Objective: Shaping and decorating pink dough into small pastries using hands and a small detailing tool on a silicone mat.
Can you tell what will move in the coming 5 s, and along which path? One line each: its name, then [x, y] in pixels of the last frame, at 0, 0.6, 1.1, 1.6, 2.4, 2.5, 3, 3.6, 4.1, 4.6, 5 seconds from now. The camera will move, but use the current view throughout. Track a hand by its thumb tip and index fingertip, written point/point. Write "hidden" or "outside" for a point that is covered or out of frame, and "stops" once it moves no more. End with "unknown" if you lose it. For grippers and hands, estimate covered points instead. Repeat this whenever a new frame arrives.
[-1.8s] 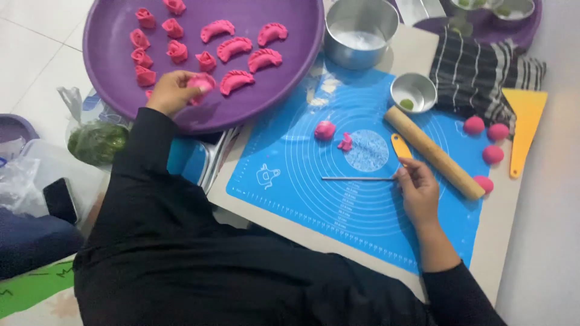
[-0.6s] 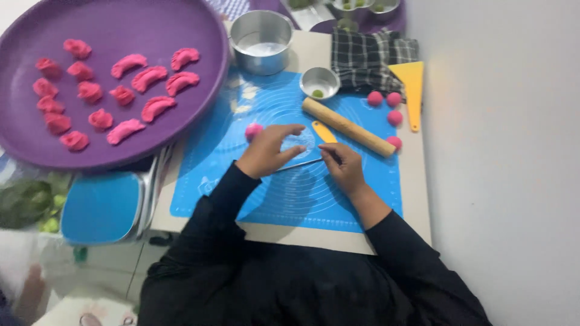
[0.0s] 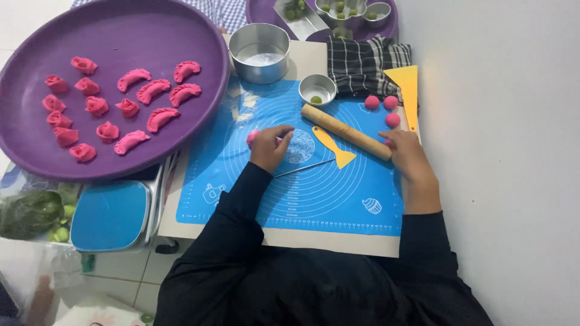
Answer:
pink dough ball: [389, 144] [391, 143] [397, 124] [320, 161] [315, 155] [315, 154] [321, 156] [329, 155] [319, 155] [314, 157] [323, 155]
left hand: [292, 133]/[295, 127] [293, 137]/[298, 131] [294, 139]/[299, 135] [322, 164]/[322, 157] [320, 158]/[320, 157] [318, 156]/[319, 157] [320, 158]/[326, 142] [323, 168]/[326, 144] [325, 160]/[326, 146] [315, 152]/[322, 151] [325, 160]/[329, 145]
right hand: [396, 149]/[379, 135] [391, 147]/[383, 140] [392, 128]/[397, 121] [313, 167]/[315, 150] [315, 162]/[315, 147] [315, 162]/[315, 146] [321, 158]/[321, 140] [329, 151]/[328, 150] [326, 153]/[317, 147] [314, 165]/[313, 144] [321, 156]/[319, 148]

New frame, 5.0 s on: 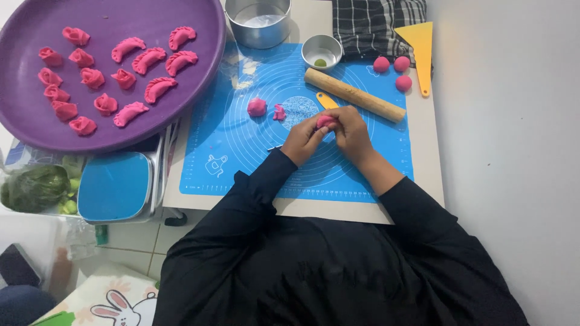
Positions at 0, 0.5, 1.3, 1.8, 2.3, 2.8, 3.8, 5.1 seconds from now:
pink dough ball: [325, 121] [322, 119] [333, 122] [315, 116] [322, 121] [328, 120] [328, 125] [345, 113]
left hand: [328, 127]/[332, 111] [322, 123]/[324, 107] [324, 133]/[327, 110] [317, 117]/[317, 102] [315, 125]/[320, 106] [326, 122]/[312, 108] [324, 107]/[318, 125] [336, 120]/[335, 114]
right hand: [324, 123]/[322, 113] [323, 122]/[320, 115] [328, 122]/[327, 116] [311, 139]/[312, 113] [319, 124]/[322, 116] [329, 116]/[326, 121] [323, 131]/[322, 112] [345, 107]/[337, 103]

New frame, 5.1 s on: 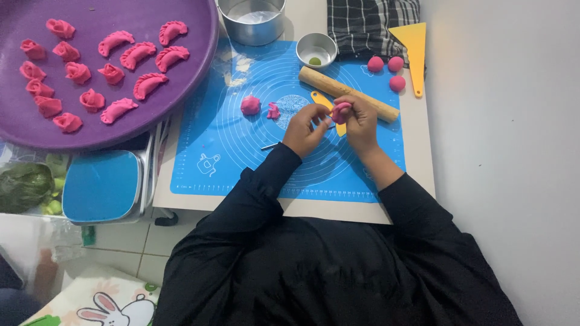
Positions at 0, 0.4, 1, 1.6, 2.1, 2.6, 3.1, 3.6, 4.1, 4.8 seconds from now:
pink dough ball: [341, 112] [330, 114] [333, 115] [321, 114] [332, 113] [326, 116] [336, 111] [327, 118] [330, 116] [312, 115]
left hand: [331, 119]/[330, 113] [334, 125]/[332, 103] [332, 128]/[333, 124] [319, 114]/[320, 114] [328, 120]/[332, 118] [324, 121]/[328, 112] [337, 127]/[333, 107] [335, 127]/[332, 100] [334, 135]/[334, 104] [314, 110]/[322, 103]
right hand: [341, 106]/[333, 102] [341, 105]/[322, 94] [331, 110]/[322, 107] [318, 123]/[314, 99] [341, 104]/[324, 109] [327, 113]/[319, 99] [337, 105]/[330, 98] [338, 114]/[325, 100] [329, 108]/[324, 86] [312, 134]/[315, 97]

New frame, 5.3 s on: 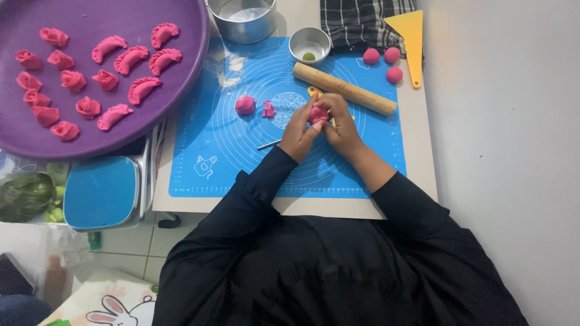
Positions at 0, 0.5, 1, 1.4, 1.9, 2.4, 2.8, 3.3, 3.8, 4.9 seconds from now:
pink dough ball: [318, 115] [329, 115] [315, 106] [314, 113] [320, 119] [321, 116] [309, 116] [308, 114] [317, 114] [333, 110]
left hand: [323, 120]/[317, 91] [333, 128]/[322, 109] [313, 107]/[313, 99] [314, 108]/[313, 110] [321, 114]/[311, 113] [329, 118]/[329, 99] [305, 104]/[311, 107] [299, 102]/[316, 114] [321, 114]/[321, 110] [331, 125]/[336, 105]
right hand: [314, 122]/[312, 103] [329, 105]/[323, 115] [315, 112]/[322, 94] [310, 120]/[312, 99] [318, 110]/[313, 113] [329, 108]/[321, 98] [309, 123]/[320, 95] [305, 124]/[314, 95] [323, 123]/[309, 97] [339, 104]/[324, 105]

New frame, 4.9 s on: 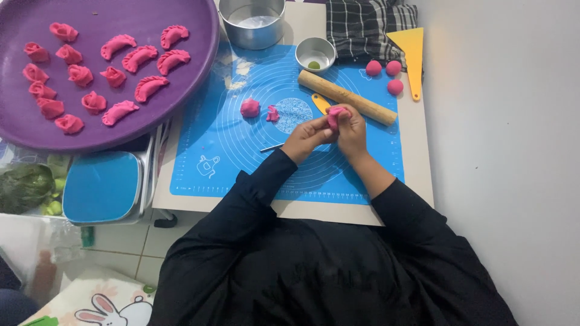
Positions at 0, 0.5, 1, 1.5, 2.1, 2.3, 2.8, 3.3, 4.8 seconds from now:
pink dough ball: [337, 117] [321, 119] [332, 123] [322, 129] [311, 122] [315, 125] [329, 123] stops
left hand: [335, 132]/[340, 112] [324, 120]/[324, 119] [326, 124]/[332, 123] [331, 132]/[333, 126] [318, 111]/[319, 122] [311, 112]/[317, 128] [326, 122]/[336, 133] [318, 118]/[329, 122] [325, 123]/[333, 131]
right hand: [344, 111]/[328, 112] [320, 129]/[314, 109] [335, 121]/[322, 123] [335, 140]/[305, 112] [306, 134]/[309, 105] [305, 136]/[310, 107] [324, 125]/[320, 119] [326, 133]/[310, 117] [330, 130]/[320, 112]

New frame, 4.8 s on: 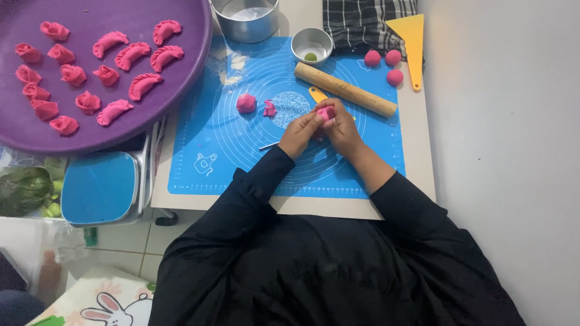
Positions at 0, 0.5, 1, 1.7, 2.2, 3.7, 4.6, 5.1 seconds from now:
pink dough ball: [325, 114] [326, 117] [318, 123] [318, 121] [318, 121] [319, 113] [319, 117] [305, 123]
left hand: [322, 116]/[331, 125] [322, 115]/[328, 128] [324, 116]/[325, 107] [322, 117]/[322, 107] [323, 118]/[324, 106] [320, 118]/[322, 108] [326, 122]/[331, 109] [309, 121]/[316, 117]
right hand: [327, 123]/[317, 106] [321, 121]/[316, 116] [321, 116]/[309, 116] [320, 118]/[308, 111] [324, 117]/[309, 113] [314, 116]/[310, 99] [328, 109]/[318, 89] [327, 111]/[315, 98]

